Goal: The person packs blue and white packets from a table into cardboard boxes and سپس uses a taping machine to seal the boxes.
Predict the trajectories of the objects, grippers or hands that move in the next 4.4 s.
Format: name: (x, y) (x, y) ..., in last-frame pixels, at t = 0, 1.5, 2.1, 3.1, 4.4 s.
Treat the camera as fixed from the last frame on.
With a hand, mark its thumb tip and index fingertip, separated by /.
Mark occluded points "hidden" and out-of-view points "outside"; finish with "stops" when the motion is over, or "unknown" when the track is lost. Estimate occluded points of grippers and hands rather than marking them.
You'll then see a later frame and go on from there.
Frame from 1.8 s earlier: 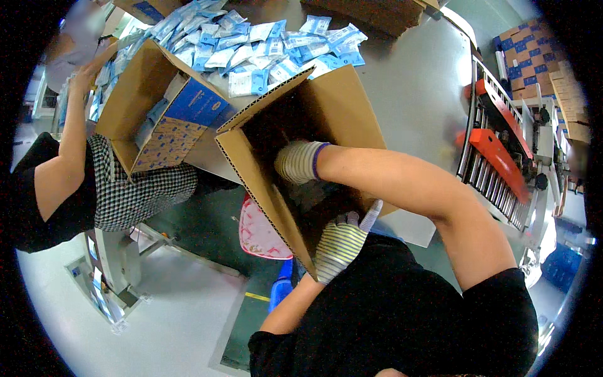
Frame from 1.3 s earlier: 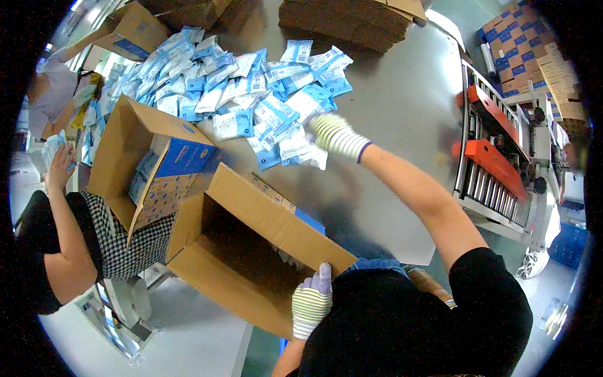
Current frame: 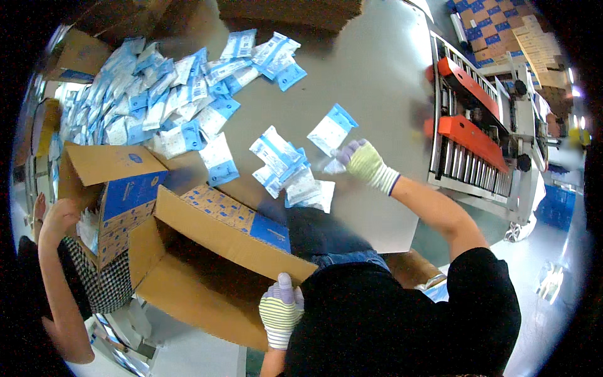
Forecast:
bunch of blue and white packets: (335, 158) (327, 138) (307, 150) (286, 180) (319, 185)
right hand: (344, 169)/(336, 155) (334, 145)/(326, 121) (301, 157)/(300, 149) (296, 184)/(278, 172) (331, 180)/(313, 170)

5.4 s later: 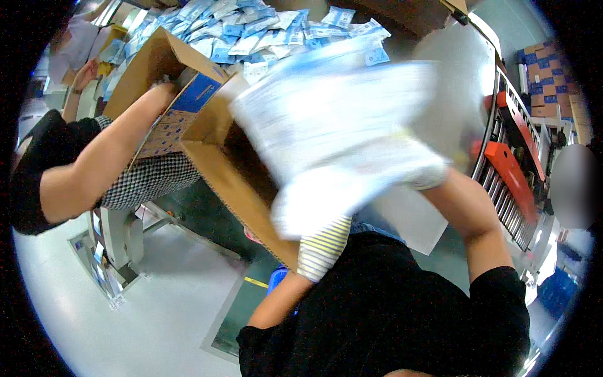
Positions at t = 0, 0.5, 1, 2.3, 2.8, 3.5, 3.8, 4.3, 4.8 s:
open cardboard box with blue print: (247, 170) (274, 168) (280, 167) (270, 183) (265, 192) (260, 176) (260, 171) stops
bunch of blue and white packets: (325, 132) (254, 160) (274, 174) hidden hidden hidden hidden hidden hidden
bunch of blue and white packets: hidden hidden hidden (363, 179) (294, 38) (340, 92) (385, 75) (357, 111) (397, 193)
left hand: (341, 215)/(345, 183) (346, 228)/(348, 214) (347, 229)/(349, 214) (329, 232)/(328, 201) (335, 243)/(333, 221) (325, 231)/(325, 202) (322, 226)/(322, 194) (320, 226)/(320, 191) (314, 227)/(304, 192)
right hand: (338, 171)/(322, 137) (258, 181)/(245, 163) (282, 175)/(280, 168) (361, 169)/(357, 164) (304, 48)/(300, 47) (341, 110)/(336, 99) (379, 84)/(381, 79) (361, 125)/(359, 113) (417, 187)/(412, 188)

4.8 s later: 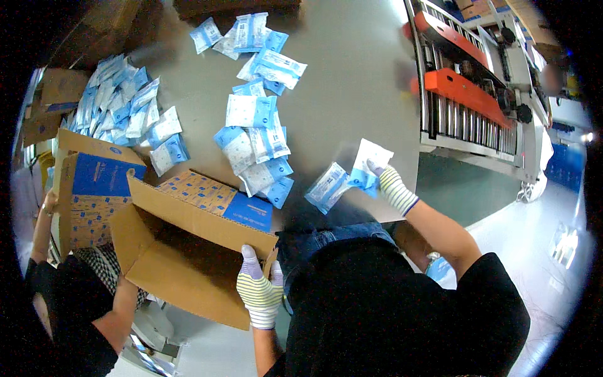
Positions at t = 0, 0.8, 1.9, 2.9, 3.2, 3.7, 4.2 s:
open cardboard box with blue print: (196, 243) (209, 233) (203, 239) (198, 243) (197, 244) (193, 248) (214, 241)
bunch of blue and white packets: (351, 177) (308, 171) (262, 111) (305, 155) (283, 147) (298, 139) (193, 195)
left hand: (272, 264)/(242, 244) (281, 266)/(271, 246) (278, 272)/(265, 250) (278, 268)/(260, 246) (277, 268)/(258, 246) (272, 267)/(257, 246) (297, 251)/(291, 220)
right hand: (368, 163)/(364, 164) (319, 186)/(318, 169) (276, 125)/(274, 105) (318, 160)/(301, 140) (297, 158)/(292, 137) (316, 157)/(314, 138) (242, 228)/(207, 192)

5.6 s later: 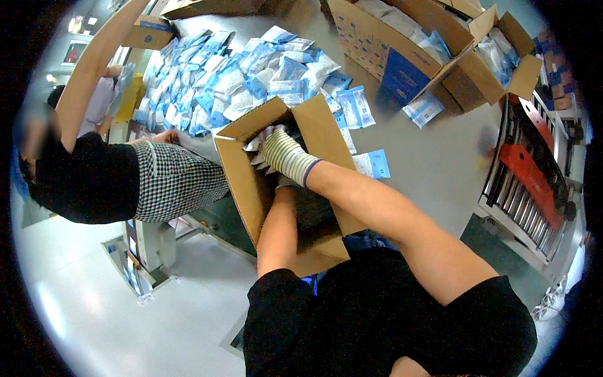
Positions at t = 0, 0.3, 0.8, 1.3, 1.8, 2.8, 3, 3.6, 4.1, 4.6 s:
bunch of blue and white packets: (371, 165) (371, 165) (371, 165) (360, 169) (391, 141) (416, 177) (440, 116) (423, 140) (403, 148) (353, 134)
left hand: (297, 164)/(293, 158) (303, 161)/(298, 150) (307, 160)/(300, 155) (321, 265)/(313, 247) (323, 260)/(317, 245) (323, 259)/(319, 245) (323, 257)/(319, 243) (324, 257)/(320, 243) stops
right hand: (263, 162)/(262, 147) (273, 170)/(264, 155) (376, 169)/(376, 152) (357, 180)/(363, 171) (371, 150)/(373, 148) (411, 196)/(418, 176) (429, 125)/(428, 124) (413, 175)/(415, 156) (410, 170)/(406, 158) (357, 153)/(356, 147)

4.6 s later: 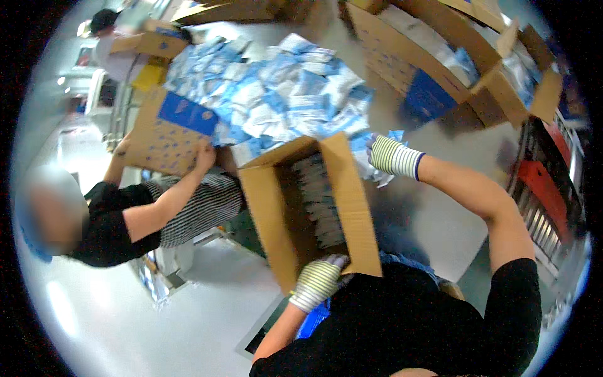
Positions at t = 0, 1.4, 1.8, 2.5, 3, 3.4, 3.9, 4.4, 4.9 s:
open cardboard box with blue print: (309, 207) (320, 196) (316, 208) (318, 231) (306, 233) (301, 226) (300, 220) (295, 217) (293, 219)
bunch of blue and white packets: (379, 158) (324, 232) (334, 243) hidden hidden hidden hidden hidden hidden
bunch of blue and white packets: hidden hidden hidden (329, 92) (358, 125) (397, 152) (402, 184) (425, 194) (409, 185)
left hand: (348, 274)/(344, 260) (368, 269)/(366, 256) (329, 255)/(322, 241) (351, 244)/(341, 229) (342, 247)/(334, 236) (335, 241)/(328, 229) (339, 238)/(333, 225) (335, 235)/(331, 224) (332, 232)/(330, 226)
right hand: (380, 169)/(379, 163) (324, 238)/(317, 222) (332, 229)/(323, 214) (324, 98)/(330, 80) (350, 144)/(342, 118) (401, 164)/(401, 144) (415, 191)/(417, 183) (422, 195)/(430, 187) (410, 188)/(419, 178)

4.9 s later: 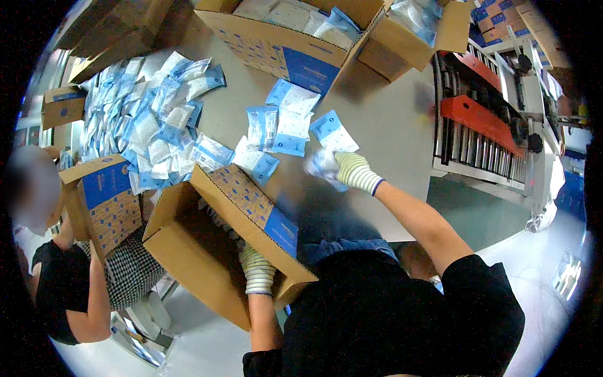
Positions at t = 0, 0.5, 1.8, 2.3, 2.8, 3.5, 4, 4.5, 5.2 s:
open cardboard box with blue print: (226, 243) (227, 241) (229, 241) (231, 245) (231, 236) (237, 221) (244, 224) (234, 238) (238, 251)
bunch of blue and white packets: (325, 167) (311, 166) (307, 176) (269, 101) (345, 177) (278, 196) (240, 246) (230, 225) (227, 235)
bunch of blue and white packets: hidden hidden hidden hidden (297, 163) (297, 163) (297, 163) (290, 163) (267, 137)
left hand: (267, 241)/(264, 236) (270, 242)/(264, 233) (275, 238)/(265, 227) (275, 246)/(266, 237) (273, 236)/(262, 228) (292, 230)/(280, 219) (286, 240)/(276, 226) (263, 216)/(256, 212) (268, 230)/(262, 226)
right hand: (327, 170)/(333, 156) (320, 177)/(319, 154) (309, 180)/(303, 163) (274, 117)/(284, 86) (346, 190)/(345, 175) (295, 240)/(260, 193) (249, 254)/(236, 240) (298, 175)/(298, 144) (268, 142)/(267, 136)

